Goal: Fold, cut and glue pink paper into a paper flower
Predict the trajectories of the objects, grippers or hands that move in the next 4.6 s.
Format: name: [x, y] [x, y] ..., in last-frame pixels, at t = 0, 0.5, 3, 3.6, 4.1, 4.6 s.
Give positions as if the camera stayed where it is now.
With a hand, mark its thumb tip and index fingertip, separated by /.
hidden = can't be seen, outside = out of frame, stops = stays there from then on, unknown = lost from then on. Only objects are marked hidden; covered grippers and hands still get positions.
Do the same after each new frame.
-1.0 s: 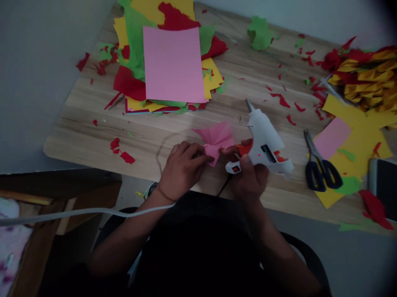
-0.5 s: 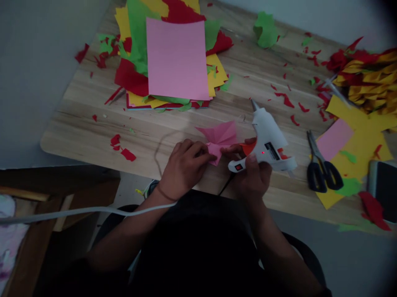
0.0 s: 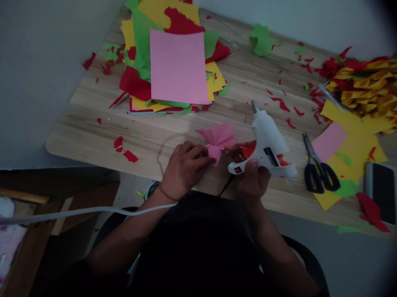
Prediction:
white hot glue gun: [267, 144] [280, 155] [74, 101] [47, 113] [33, 116] [33, 116]
folded pink paper flower: [216, 143] [211, 142] [211, 142] [211, 142] [209, 139] [248, 127]
left hand: [209, 162]/[215, 161] [196, 155]/[196, 152] unknown
right hand: [246, 160]/[238, 149] [263, 161]/[252, 151] [52, 98]/[68, 91] [74, 128]/[72, 97] [217, 142]/[226, 132] [262, 119]/[258, 113]

